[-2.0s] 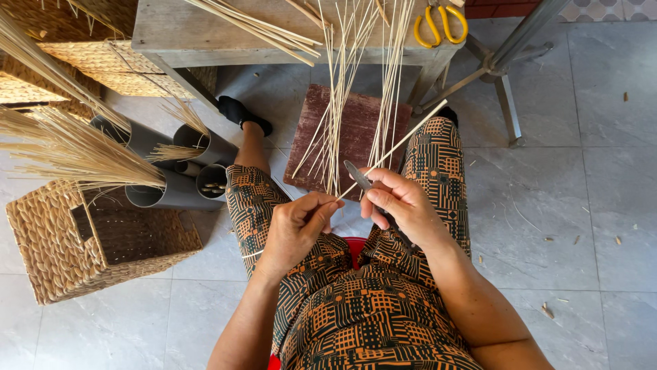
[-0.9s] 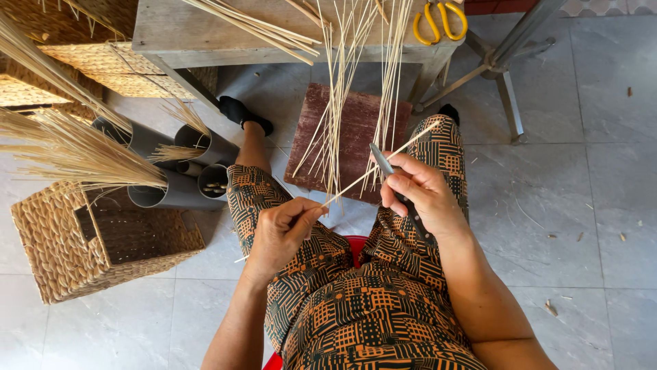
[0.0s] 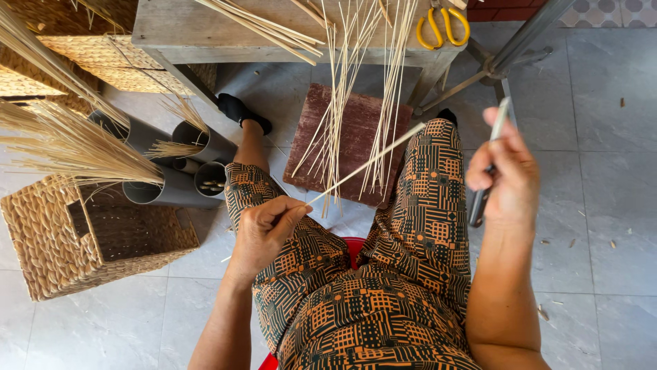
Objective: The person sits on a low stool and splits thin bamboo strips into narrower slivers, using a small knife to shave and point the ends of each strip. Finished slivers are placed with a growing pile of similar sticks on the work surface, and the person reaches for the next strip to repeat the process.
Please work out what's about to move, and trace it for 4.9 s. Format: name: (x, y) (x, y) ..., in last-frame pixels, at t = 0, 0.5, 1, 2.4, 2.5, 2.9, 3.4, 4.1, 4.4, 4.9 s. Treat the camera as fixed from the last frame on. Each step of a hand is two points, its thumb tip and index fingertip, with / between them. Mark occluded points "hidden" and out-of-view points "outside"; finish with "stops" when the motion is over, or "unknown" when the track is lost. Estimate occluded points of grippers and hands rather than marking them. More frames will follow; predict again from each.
small black-handled knife: (490, 162) (399, 198) (442, 173) (468, 166) (430, 188) (388, 200) (431, 179) (394, 199) (381, 202) (452, 165)
thin bamboo strip: (323, 194) (336, 199) (329, 201) (320, 189) (328, 191) (338, 196) (337, 203) (319, 203) (332, 200) (330, 201)
left hand: (302, 210)/(306, 211) (319, 214)/(322, 217) (306, 215)/(310, 215) (307, 202)/(311, 204) (318, 203)/(322, 203) (327, 209)/(329, 208) (324, 213)/(326, 212) (323, 206)/(320, 195) (326, 211)/(328, 209) (321, 208)/(325, 208)
right hand: (496, 140)/(491, 112) (390, 180)/(375, 166) (442, 154)/(429, 138) (472, 144)/(465, 115) (429, 167)/(416, 137) (377, 185)/(360, 170) (428, 162)/(415, 144) (383, 179)/(369, 168) (371, 187)/(358, 170) (457, 144)/(448, 118)

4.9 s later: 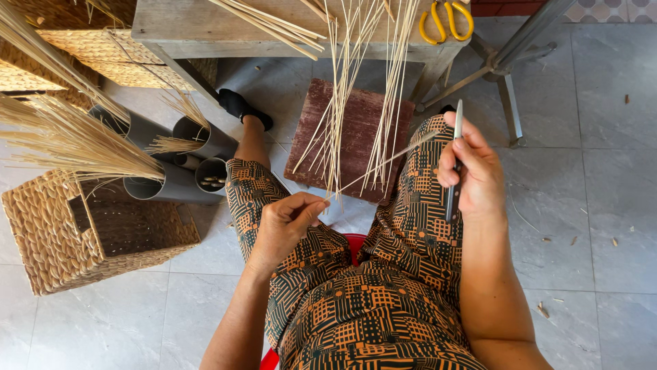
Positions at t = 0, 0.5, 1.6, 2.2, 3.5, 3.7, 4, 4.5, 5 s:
small black-handled knife: (454, 161) (393, 196) (379, 206) (387, 205) (377, 207) (380, 206) (435, 169) (379, 206) (379, 208)
thin bamboo strip: (331, 197) (323, 203) (316, 218) (314, 216) (317, 220) (312, 222) (307, 220) (316, 219) (321, 216)
left hand: (322, 205)/(326, 204) (321, 204)/(327, 199) (339, 205)/(344, 205) (336, 203)/(340, 205) (340, 205)/(343, 204) (337, 205)/(340, 203) (328, 204)/(331, 205) (335, 207)/(339, 210) (339, 200)/(343, 200)
right hand: (460, 140)/(451, 115) (384, 181)/(370, 162) (372, 190)/(354, 180) (382, 192)/(366, 166) (366, 196)/(348, 181) (371, 192)/(353, 181) (430, 149)/(417, 127) (372, 191)/(355, 180) (372, 199)/(355, 174)

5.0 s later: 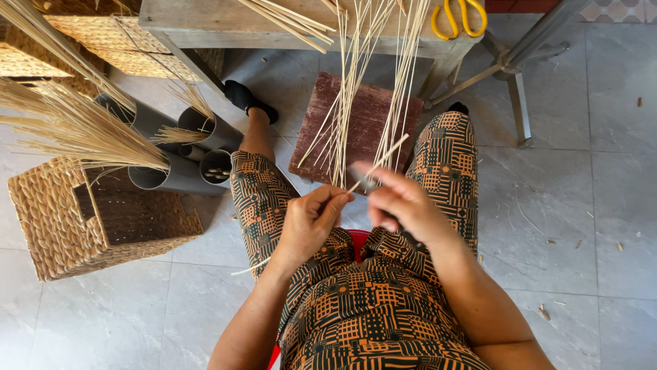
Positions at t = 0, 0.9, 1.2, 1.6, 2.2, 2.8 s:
small black-handled knife: (384, 206) (394, 203) (380, 200) (457, 155) (402, 166) (426, 93)
thin bamboo strip: (325, 212) (341, 194) (354, 186) (336, 195) (397, 143) (408, 82)
left hand: (344, 196)/(348, 196) (340, 195)/(347, 195) (337, 202)/(344, 205) (318, 204)/(328, 209) (353, 196)/(360, 198) (328, 192)/(340, 189)
right hand: (376, 196)/(360, 170) (385, 191)/(371, 166) (369, 184)/(353, 175) (460, 132)/(448, 118) (388, 147)/(381, 147) (401, 59)/(395, 60)

